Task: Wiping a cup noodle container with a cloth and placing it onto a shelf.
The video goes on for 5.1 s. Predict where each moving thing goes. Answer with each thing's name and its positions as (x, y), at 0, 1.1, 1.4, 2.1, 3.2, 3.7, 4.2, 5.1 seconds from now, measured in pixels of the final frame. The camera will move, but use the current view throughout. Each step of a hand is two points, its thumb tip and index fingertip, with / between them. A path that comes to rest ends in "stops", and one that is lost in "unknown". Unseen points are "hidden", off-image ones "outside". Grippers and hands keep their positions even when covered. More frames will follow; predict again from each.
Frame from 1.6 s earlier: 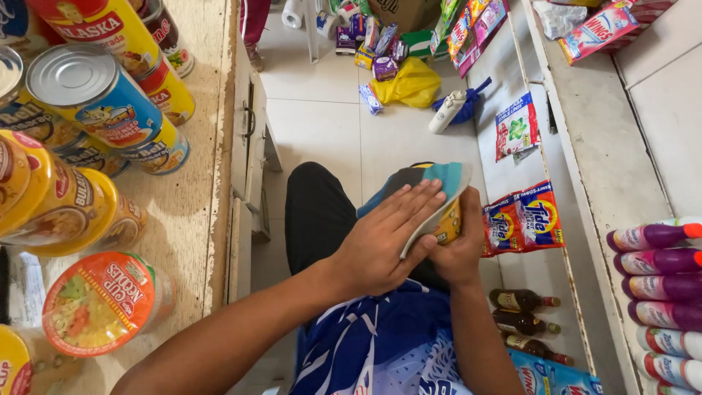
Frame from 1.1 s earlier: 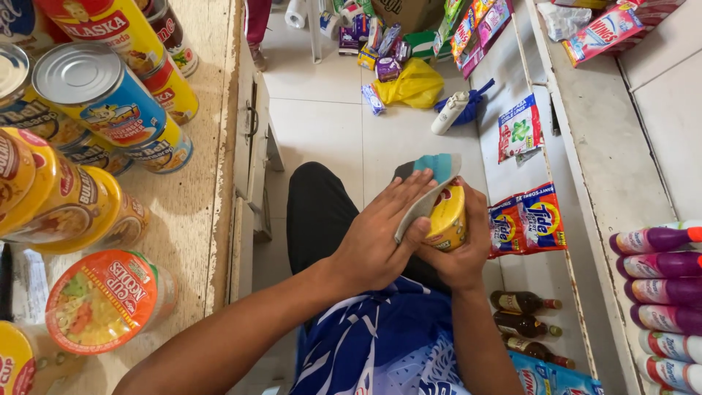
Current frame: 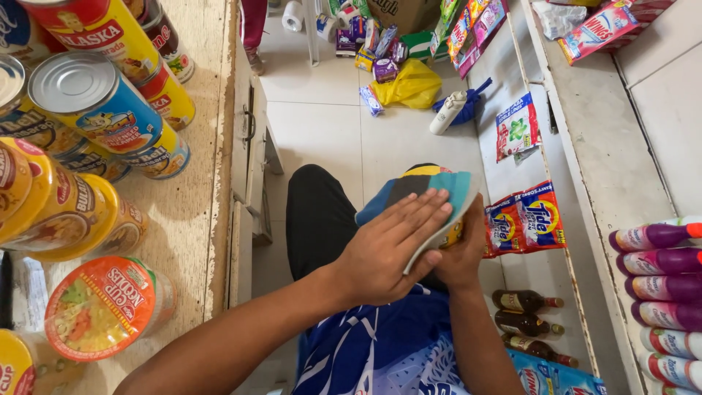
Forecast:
yellow Lucky Me noodle cup: (453, 228) (452, 226) (451, 226) (447, 214) (447, 213) (448, 212) stops
teal and grey striped cloth: (433, 195) (430, 194) (430, 194) (425, 189) stops
left hand: (442, 253)/(453, 203) (442, 246)/(447, 196) (440, 246)/(448, 196) (433, 230)/(437, 183) (433, 230)/(435, 185) (432, 226)/(435, 183) (423, 216)/(429, 175) (427, 219)/(429, 180)
right hand: (408, 242)/(452, 190) (410, 233)/(446, 191) (410, 230)/(446, 190) (407, 229)/(462, 177) (406, 229)/(463, 175) (404, 229)/(463, 176) (403, 234)/(468, 180) (406, 226)/(468, 176)

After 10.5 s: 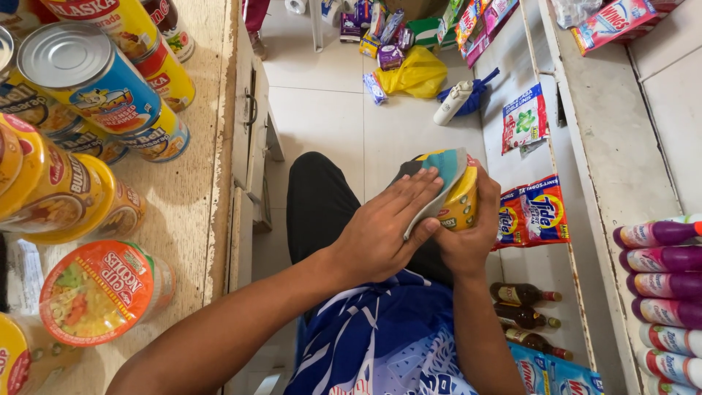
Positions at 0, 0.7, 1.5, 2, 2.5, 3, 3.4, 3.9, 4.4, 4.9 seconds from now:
yellow Lucky Me noodle cup: (458, 200) (458, 198) (456, 195) (461, 206) (453, 214) (452, 215) (449, 200) (451, 211) (444, 201) (450, 210)
left hand: (440, 222)/(444, 176) (439, 221)/(445, 175) (434, 211)/(438, 169) (442, 226)/(451, 182) (445, 230)/(454, 185) (441, 227)/(451, 184) (429, 204)/(435, 165) (439, 219)/(446, 176) (428, 204)/(433, 164) (437, 224)/(447, 179)
right hand: (411, 214)/(477, 163) (411, 213)/(476, 162) (415, 213)/(482, 166) (410, 215)/(476, 164) (411, 230)/(461, 173) (411, 223)/(462, 171) (404, 221)/(470, 173) (407, 218)/(466, 171) (404, 218)/(466, 166) (413, 227)/(463, 168)

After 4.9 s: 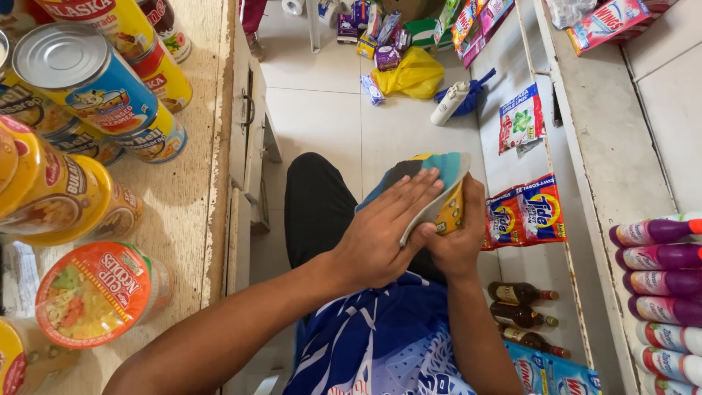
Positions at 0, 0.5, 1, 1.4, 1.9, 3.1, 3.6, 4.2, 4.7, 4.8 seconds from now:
left hand: (434, 223)/(443, 179) (437, 227)/(444, 180) (433, 218)/(440, 174) (429, 211)/(433, 170) (434, 217)/(439, 175) (430, 212)/(439, 173) (438, 226)/(449, 182) (436, 220)/(445, 179) (422, 204)/(431, 165) (425, 208)/(432, 167)
right hand: (410, 227)/(460, 168) (412, 233)/(453, 170) (405, 217)/(463, 164) (402, 216)/(461, 165) (404, 215)/(458, 165) (400, 222)/(456, 171) (407, 221)/(450, 170) (406, 221)/(450, 168) (398, 221)/(455, 167) (397, 220)/(454, 167)

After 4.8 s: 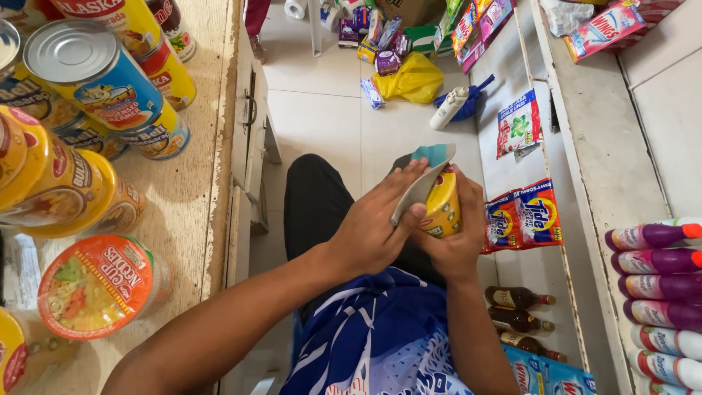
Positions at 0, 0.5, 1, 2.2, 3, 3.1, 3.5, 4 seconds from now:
yellow Lucky Me noodle cup: (440, 204) (445, 203) (450, 208) (449, 214) (453, 186) (454, 187) (454, 195) (458, 187)
teal and grey striped cloth: (423, 173) (426, 175) (432, 182) (435, 184) (398, 183) (399, 185) (400, 193) (404, 191)
left hand: (424, 207)/(432, 167) (427, 208)/(436, 171) (439, 223)/(448, 182) (437, 223)/(448, 179) (406, 166)/(421, 218) (408, 168)/(420, 219) (409, 170)/(434, 207) (448, 206)/(439, 201)
right hand: (397, 220)/(453, 167) (407, 211)/(458, 168) (408, 217)/(468, 165) (404, 219)/(457, 169) (427, 209)/(487, 174) (431, 209)/(488, 173) (442, 218)/(485, 176) (441, 208)/(487, 169)

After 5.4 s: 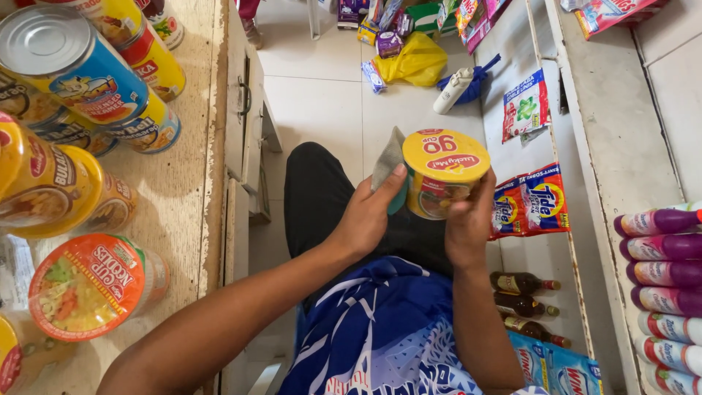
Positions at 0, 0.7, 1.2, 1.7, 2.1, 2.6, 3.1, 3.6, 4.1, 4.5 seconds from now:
yellow Lucky Me noodle cup: (444, 172) (444, 174) (457, 167) (454, 166) (459, 165) (458, 166) (457, 165) (451, 167) (446, 178) (444, 172)
teal and grey striped cloth: (392, 173) (391, 176) (401, 179) (400, 180) (406, 185) (405, 182) (404, 181) (400, 179) (395, 179) (392, 176)
left hand: (419, 161)/(428, 193) (400, 161)/(430, 189) (410, 166)/(436, 193) (406, 174)/(435, 186) (409, 178)/(435, 184) (407, 173)/(435, 189) (408, 175)/(433, 187) (403, 167)/(431, 177) (399, 157)/(435, 181) (395, 159)/(432, 178)
right hand: (467, 209)/(480, 157) (416, 213)/(475, 163) (416, 193)/(496, 162) (417, 192)/(496, 161) (425, 186)/(507, 164) (423, 186)/(504, 162) (420, 187)/(503, 166) (413, 191)/(496, 165) (429, 210)/(483, 164) (410, 200)/(487, 163)

